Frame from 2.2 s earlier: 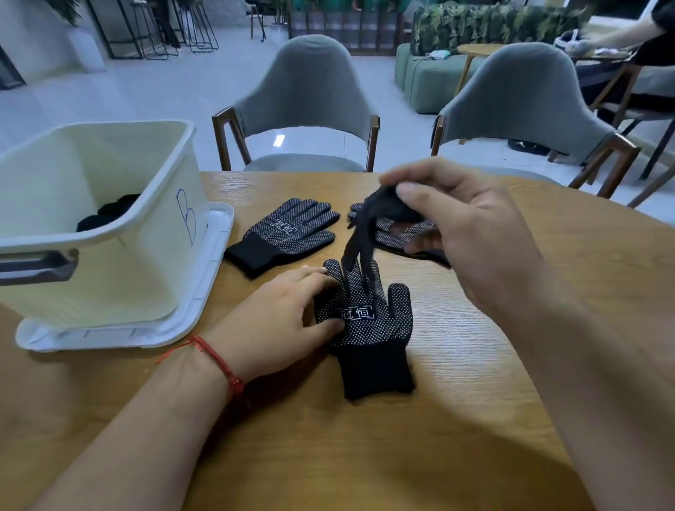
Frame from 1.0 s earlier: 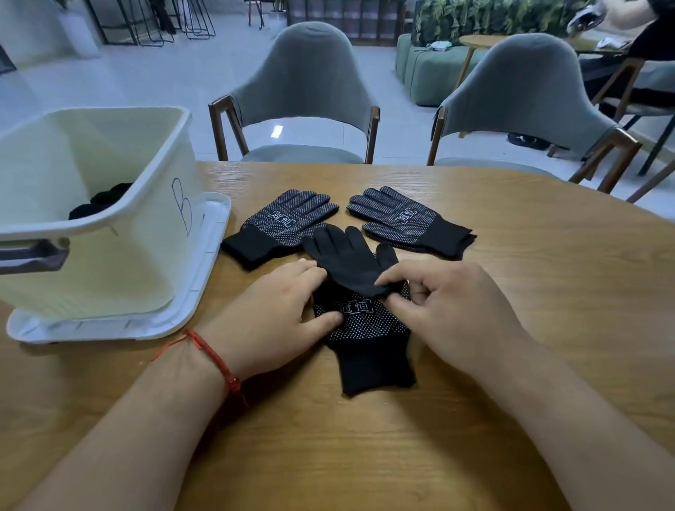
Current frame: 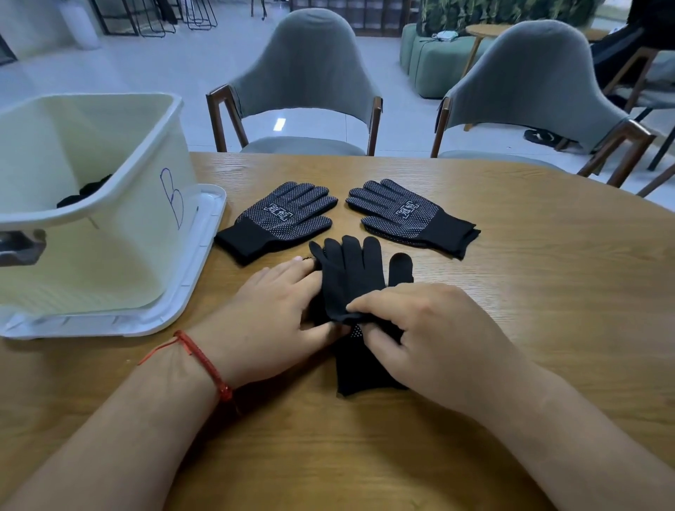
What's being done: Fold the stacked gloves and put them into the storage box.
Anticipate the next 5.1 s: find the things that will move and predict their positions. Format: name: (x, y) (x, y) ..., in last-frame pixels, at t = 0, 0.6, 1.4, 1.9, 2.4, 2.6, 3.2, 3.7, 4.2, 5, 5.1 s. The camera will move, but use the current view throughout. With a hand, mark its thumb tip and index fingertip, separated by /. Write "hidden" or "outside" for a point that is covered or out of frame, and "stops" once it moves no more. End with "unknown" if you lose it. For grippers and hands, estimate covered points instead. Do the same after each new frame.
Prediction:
black dotted work glove: (359, 348) (359, 348) (359, 348) hidden hidden hidden (357, 358) (370, 308) (367, 319) (368, 331) (367, 330)
black dotted work glove: (353, 287) (350, 298) (364, 311) (366, 314) (368, 316) (366, 318) (358, 310) (369, 307) (367, 318) (368, 329) (366, 328)
left hand: (346, 321)/(342, 276) (329, 324)/(318, 260) (333, 359)/(353, 345) (360, 360)/(350, 358) (356, 370)/(350, 368) (330, 337)/(346, 333) (333, 361)/(360, 328) (338, 313)/(362, 303) (346, 324)/(346, 286) (348, 325)/(360, 301) (347, 323)/(354, 298)
right hand: (369, 322)/(351, 311) (383, 328)/(353, 319) (423, 300)/(400, 293) (406, 340)/(386, 283) (405, 343)/(384, 284) (425, 321)/(391, 293) (374, 365)/(381, 359) (374, 348)/(360, 296) (387, 318)/(391, 329) (393, 322)/(364, 313) (393, 318)/(363, 308)

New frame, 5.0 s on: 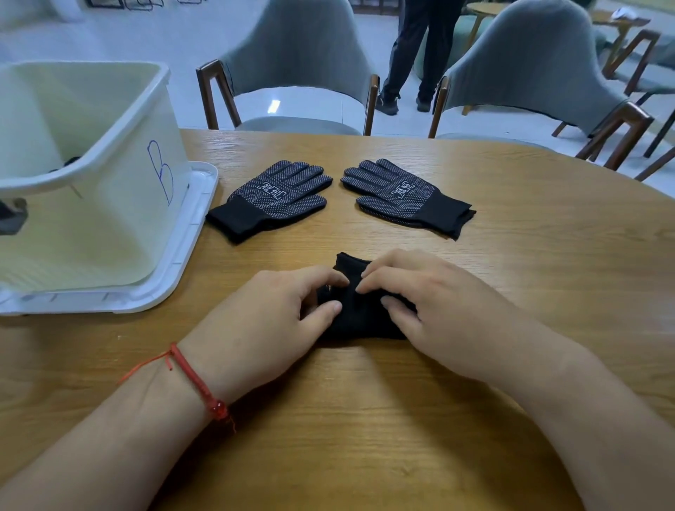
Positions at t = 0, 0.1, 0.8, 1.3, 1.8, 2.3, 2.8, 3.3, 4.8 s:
black dotted work glove: (361, 306) (360, 304) (362, 292) (362, 290) (353, 270) (351, 266) (352, 275) (318, 251) (7, 175)
black dotted work glove: (361, 306) (360, 304) (362, 292) (362, 290) (353, 270) (351, 266) (352, 275) (320, 251) (19, 177)
left hand: (342, 301)/(353, 278) (340, 299)/(348, 275) (359, 303)/(359, 280) (349, 271)/(347, 262) (333, 264)/(342, 248) (312, 264)/(342, 245) (322, 256)/(328, 281) (300, 252)/(302, 229) outside
right hand: (386, 299)/(357, 290) (387, 295)/(356, 285) (367, 301)/(368, 301) (381, 279)/(375, 272) (399, 273)/(378, 232) (408, 257)/(390, 236) (374, 258)/(378, 259) (341, 255)/(373, 228) (56, 191)/(55, 194)

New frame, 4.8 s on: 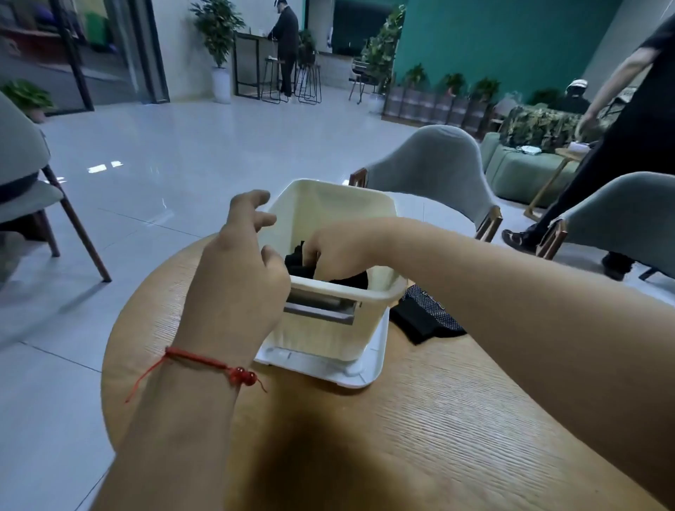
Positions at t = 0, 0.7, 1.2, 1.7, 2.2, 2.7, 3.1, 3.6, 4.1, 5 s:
black dotted work glove: (427, 313) (427, 313) (427, 313) (427, 313) (448, 307) (533, 362) (602, 399) outside stops
black dotted work glove: (642, 369) (642, 369) (642, 369) (642, 369) (571, 335) (596, 351) (576, 358) (638, 367) (591, 303) (567, 377)
left hand: (261, 249)/(265, 198) (266, 255)/(281, 205) (422, 266)/(436, 219) (503, 330)/(519, 299) (430, 329)/(431, 319) (532, 381)/(517, 377) (589, 441)/(549, 431) (570, 446)/(506, 363) (550, 441)/(493, 349) (565, 450)/(494, 363)
right hand: (319, 277)/(312, 277) (316, 272)/(324, 260) (421, 254)/(423, 230) (569, 337)/(560, 321) (597, 371)/(583, 353) (612, 352)/(605, 356) (584, 370)/(570, 360) (636, 342)/(632, 325) (602, 281)/(592, 258) (574, 406)/(555, 399)

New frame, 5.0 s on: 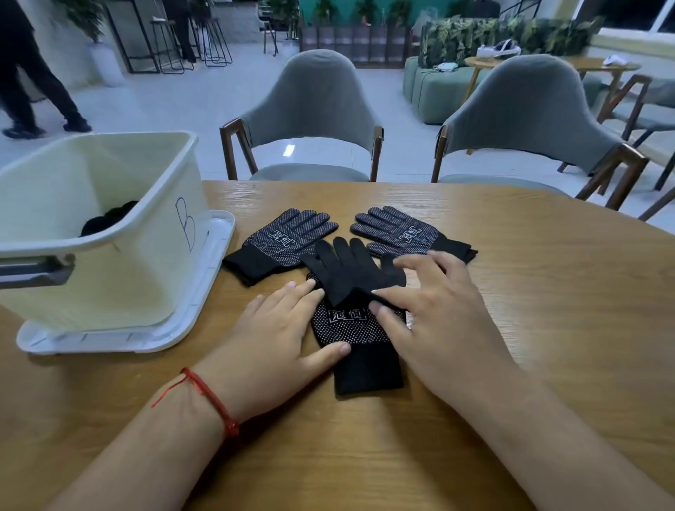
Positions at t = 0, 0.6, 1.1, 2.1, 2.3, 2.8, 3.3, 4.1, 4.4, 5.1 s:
black dotted work glove: (359, 330) (359, 330) (359, 330) (359, 330) (357, 332) (354, 338) (349, 318) (351, 338) (342, 337) (338, 340)
black dotted work glove: (353, 276) (352, 286) (350, 298) (348, 316) (351, 316) (354, 307) (353, 317) (356, 337) (347, 335) (341, 337)
left hand: (352, 349)/(325, 283) (347, 347)/(327, 275) (346, 346)/(331, 279) (338, 356)/(312, 265) (315, 318)/(320, 272) (344, 360)/(343, 338) (334, 320)/(359, 305) (339, 334)/(350, 316) (318, 321)/(312, 309) (315, 318)/(326, 314)
right hand: (379, 303)/(374, 301) (373, 319)/(347, 301) (372, 334)/(348, 328) (358, 382)/(348, 351) (364, 389)/(363, 366) (363, 335)/(370, 334) (367, 336)/(354, 310) (378, 349)/(347, 311) (373, 334)/(341, 309) (374, 333)/(346, 328)

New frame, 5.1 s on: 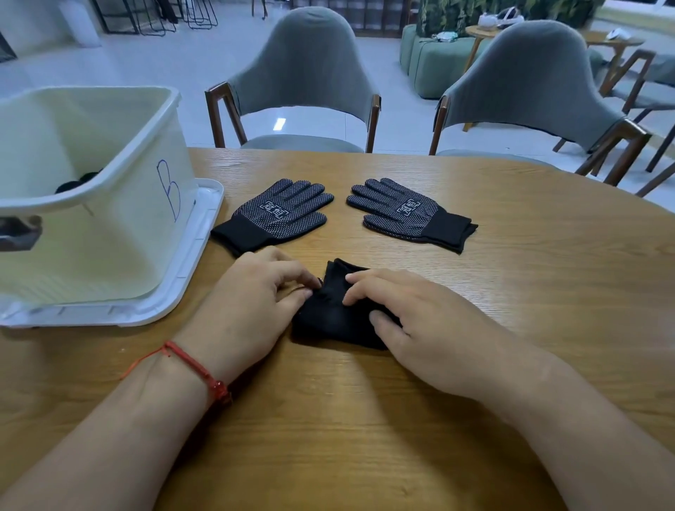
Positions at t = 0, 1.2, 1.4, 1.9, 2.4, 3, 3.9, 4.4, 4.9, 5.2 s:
black dotted work glove: (337, 311) (348, 308) (355, 303) (353, 284) (343, 271) (342, 269) outside outside (6, 194) (28, 194)
black dotted work glove: (337, 311) (348, 308) (355, 303) (353, 284) (343, 271) (342, 269) outside outside (6, 194) (28, 194)
left hand: (310, 291)/(322, 287) (346, 268)/(345, 262) (348, 293)/(355, 277) (342, 283)/(347, 254) (320, 268)/(335, 237) (315, 267)/(324, 262) outside outside outside outside
right hand: (373, 306)/(343, 302) (361, 283)/(366, 295) (369, 276)/(364, 281) (381, 277)/(368, 258) (397, 267)/(381, 242) (373, 250)/(379, 258) (25, 140)/(39, 123) outside (46, 225)/(60, 229) (72, 213)/(84, 216)

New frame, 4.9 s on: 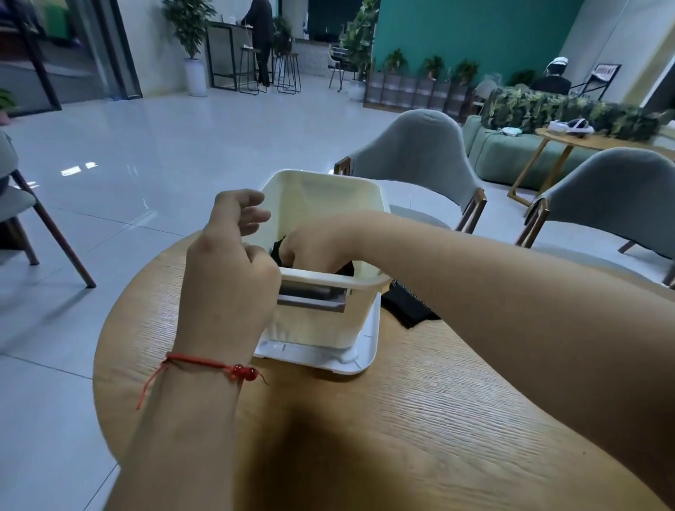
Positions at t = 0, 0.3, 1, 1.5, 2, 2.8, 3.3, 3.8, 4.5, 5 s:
black dotted work glove: (408, 307) (408, 307) (408, 307) (408, 307) (408, 307) (541, 378) (577, 399) (640, 426) stops
black dotted work glove: (590, 323) (590, 323) (590, 323) (590, 323) (590, 323) (568, 320) (594, 331) (577, 313) (545, 352) (561, 371)
left hand: (241, 254)/(260, 203) (243, 257)/(265, 204) (333, 234)/(351, 216) (464, 295)/(476, 289) (436, 338)/(438, 321) (530, 400)/(539, 396) (515, 400)/(500, 360) (515, 410)/(484, 364) (516, 409)/(477, 354) (519, 409)/(483, 347)
right hand: (298, 281)/(302, 284) (306, 271)/(307, 273) (336, 249)/(350, 250) (542, 299)/(521, 297) (576, 350)/(554, 336) (577, 357)/(560, 324) (617, 328)/(605, 325) (591, 275)/(582, 255) (543, 390)/(544, 373) (561, 404)/(528, 391)

